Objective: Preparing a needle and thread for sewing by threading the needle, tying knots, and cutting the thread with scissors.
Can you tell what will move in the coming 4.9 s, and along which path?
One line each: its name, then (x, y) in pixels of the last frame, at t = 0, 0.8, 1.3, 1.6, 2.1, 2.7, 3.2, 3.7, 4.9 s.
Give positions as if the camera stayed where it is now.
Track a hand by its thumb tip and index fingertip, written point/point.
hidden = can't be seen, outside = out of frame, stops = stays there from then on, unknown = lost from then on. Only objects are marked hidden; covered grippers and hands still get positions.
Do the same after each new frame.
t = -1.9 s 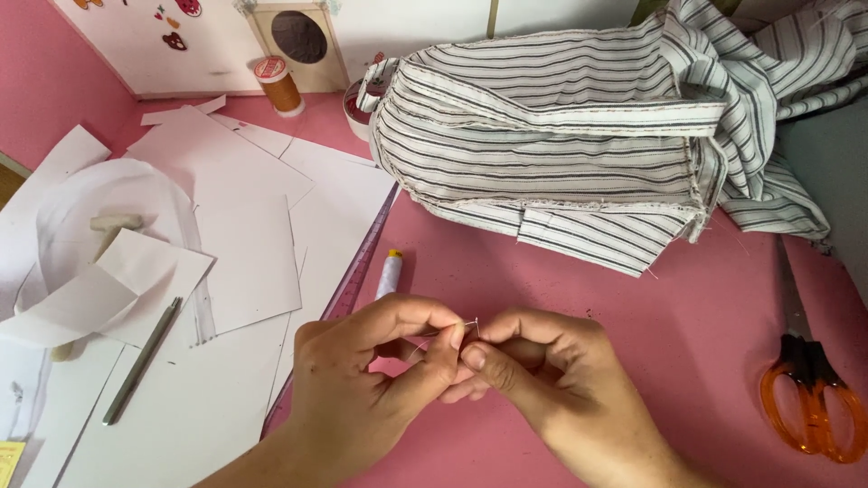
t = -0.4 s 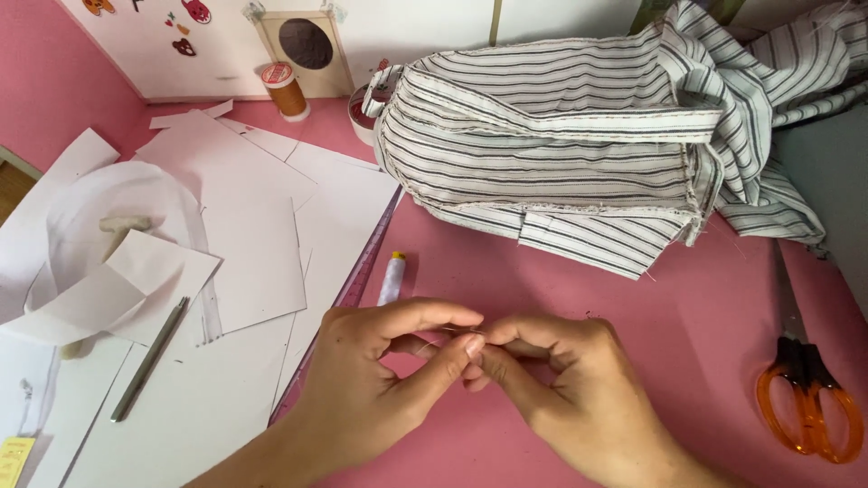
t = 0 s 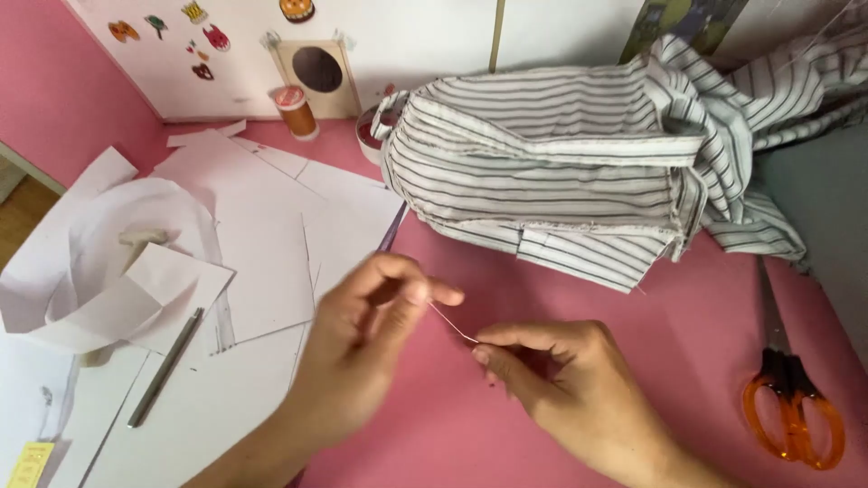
white thread spool with yellow ends: (460, 353) (580, 479) (457, 367) (446, 332) (428, 276) (415, 276) (349, 268) (297, 286) (365, 173)
sewing needle: (476, 342) hidden hidden (579, 333) (756, 273) outside (866, 296) outside hidden
length of white thread: (452, 323) (541, 379) (511, 353) (489, 335) (557, 329) (587, 315) (612, 315) (631, 349) (564, 294)
left hand: (425, 290)/(435, 297) outside (493, 401)/(462, 400) (480, 369)/(442, 350) (453, 334)/(444, 339) (410, 304)/(417, 297) (329, 247)/(312, 274) (534, 343)/(550, 331) (302, 301)/(313, 318)
right hand: (482, 354)/(470, 348) (528, 307)/(542, 305) (580, 296)/(578, 303) (599, 303)/(585, 307) (781, 321)/(790, 324) outside outside outside outside

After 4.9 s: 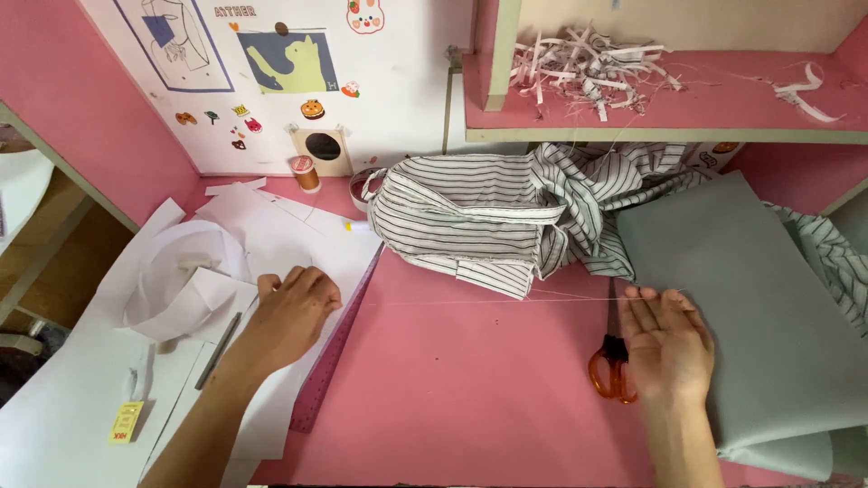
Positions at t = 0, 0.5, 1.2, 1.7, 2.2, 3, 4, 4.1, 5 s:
white thread spool with yellow ends: (361, 228) (362, 213) (361, 223) (331, 228) (329, 229) (314, 222) (310, 231) (308, 233) (296, 239)
orange-handled scissors: (613, 347) (613, 347) (611, 346) (625, 342) (402, 323) (344, 303) (571, 326) stops
sewing needle: hidden (703, 303) (551, 426) stops
length of white thread: (481, 301) (546, 295) (501, 359) (501, 359) (501, 359) (501, 359) (501, 359) (501, 359) (414, 228)
left hand: (320, 305)/(326, 315) (317, 256)/(323, 262) (351, 229)/(362, 223) (330, 230)/(335, 225) (318, 225)/(330, 212) (300, 226)/(307, 211) (319, 243)/(320, 244) (318, 245)/(320, 247) (362, 238)/(367, 236)
right hand: (662, 297)/(666, 299) (682, 313)/(683, 316) (616, 351)/(609, 342) (632, 359)/(640, 337) (408, 328)/(398, 334) (341, 283)/(342, 316) (568, 317)/(599, 299) (564, 303)/(591, 295) (463, 228)/(456, 214)

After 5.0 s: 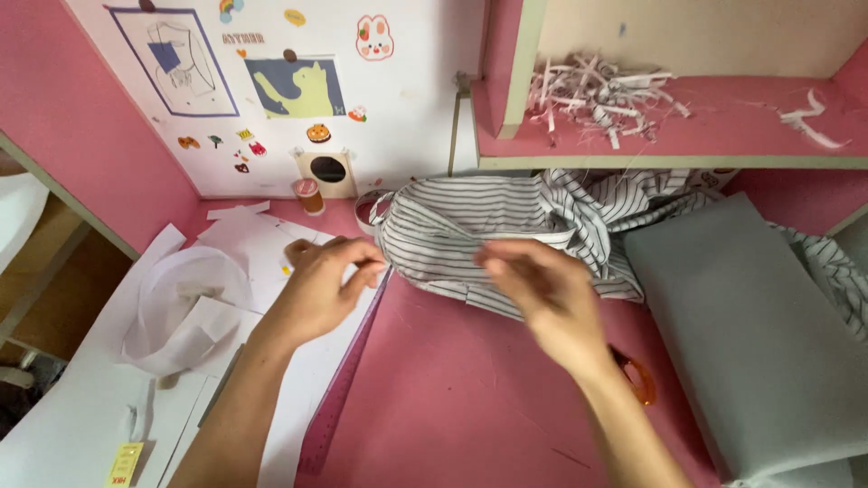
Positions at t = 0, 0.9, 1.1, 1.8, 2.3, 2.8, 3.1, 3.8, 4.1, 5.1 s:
length of white thread: (434, 260) (471, 202) (473, 201) (496, 235) (498, 251) (495, 256) (497, 254) (498, 256) (499, 259) (525, 188)
left hand: (376, 268)/(381, 265) (462, 182)/(464, 200) (460, 164)/(470, 172) (494, 211)/(500, 210) (502, 224)/(504, 228) (496, 223)/(492, 234) (499, 220)/(497, 231) (500, 224)/(500, 230) (492, 220)/(508, 190) (393, 145)/(407, 152)
right hand: (487, 262)/(479, 247) (477, 213)/(467, 210) (495, 215)/(487, 217) (505, 239)/(492, 243) (503, 251)/(492, 257) (504, 253)/(494, 262) (504, 252)/(499, 259) (506, 249)/(504, 257) (509, 245)/(506, 252) (594, 209)/(582, 196)

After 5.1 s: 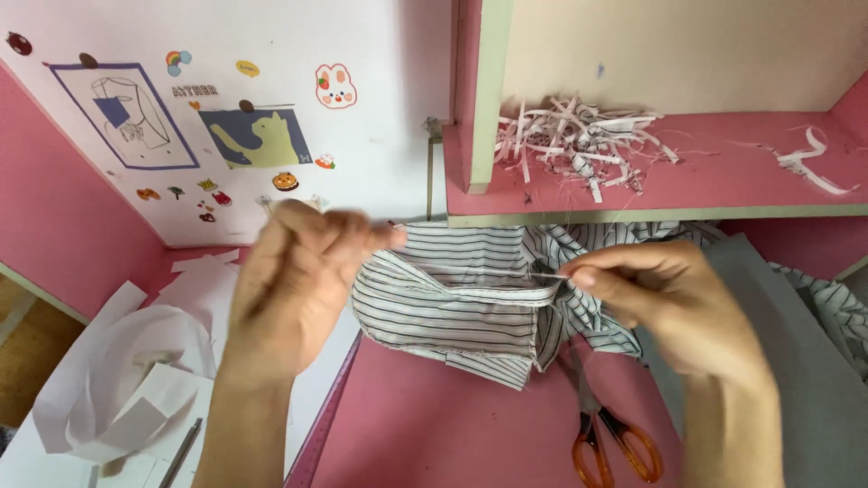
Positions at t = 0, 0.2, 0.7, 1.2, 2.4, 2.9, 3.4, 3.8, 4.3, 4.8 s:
length of white thread: (488, 272) (472, 268) (338, 263) (487, 392) (479, 297) (491, 313) (486, 292) (509, 333) (506, 336) (507, 346)
left hand: (313, 249)/(333, 253) (241, 216)/(248, 220) (112, 205)/(106, 204) (470, 333)/(473, 342) (469, 292)/(476, 284) (479, 316)/(472, 311) (471, 290)/(471, 293) (481, 300)/(485, 285) (456, 299)/(465, 314) (479, 317)/(509, 298)
right hand: (574, 286)/(560, 269) (612, 274)/(599, 264) (622, 303)/(607, 301) (578, 303)/(545, 250) (477, 308)/(467, 304) (490, 321)/(479, 315) (494, 300)/(489, 291) (495, 307)/(484, 298) (488, 305)/(478, 301) (493, 321)/(478, 315)

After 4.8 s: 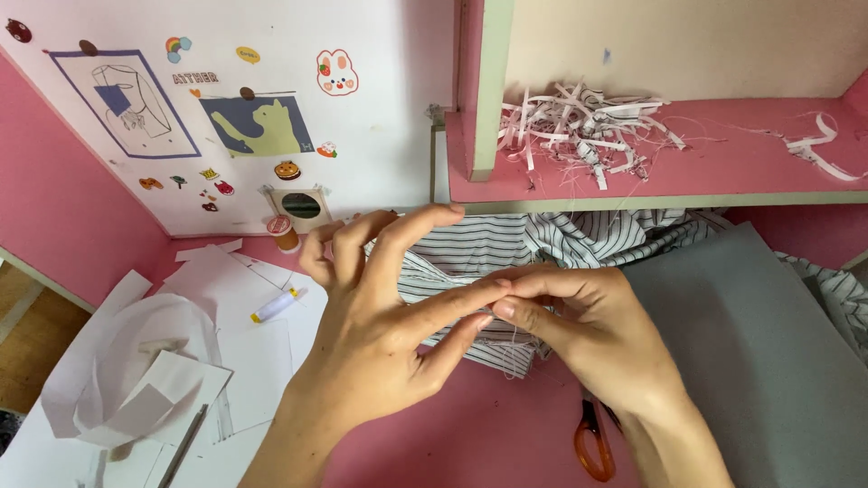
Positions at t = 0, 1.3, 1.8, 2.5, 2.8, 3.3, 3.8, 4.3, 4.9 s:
length of white thread: (510, 332) (483, 297) (481, 299) (484, 284) (477, 279) (481, 283) (500, 280) (519, 307) (524, 314)
left hand: (481, 303)/(512, 283) (466, 299)/(470, 304) (467, 296)/(469, 296) (471, 286)/(479, 284) (459, 276)/(462, 278) (466, 275)/(467, 278) (522, 318)/(521, 305) (529, 336)/(526, 340) (529, 342)/(521, 353)
right hand: (495, 307)/(480, 302) (485, 306)/(480, 293) (488, 302)/(478, 301) (496, 294)/(479, 285) (492, 292)/(476, 274) (488, 293)/(478, 287) (510, 291)/(503, 281) (515, 277)/(506, 275) (521, 277)/(512, 279)

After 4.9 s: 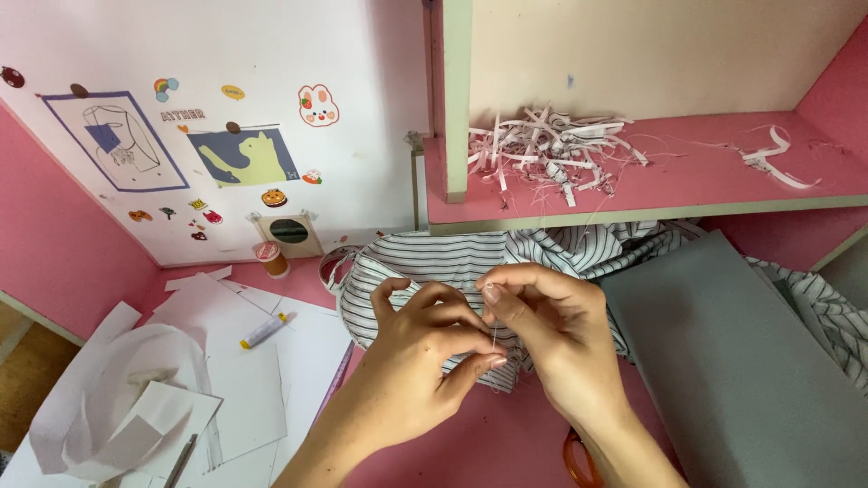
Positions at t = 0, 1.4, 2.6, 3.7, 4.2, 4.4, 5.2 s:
length of white thread: (494, 328) (457, 359) (456, 360) (497, 349) (443, 298) (463, 291) (452, 304)
left hand: (501, 354)/(494, 365) (447, 343)/(459, 340) (441, 341)/(444, 343) (444, 326)/(442, 286) (418, 290)/(424, 299) (427, 289)/(439, 306) (438, 299)/(448, 292)
right hand: (488, 293)/(480, 294) (462, 360)/(456, 365) (470, 363)/(463, 368) (476, 304)/(465, 306) (462, 315)/(455, 316) (490, 290)/(478, 288) (458, 317)/(449, 312)

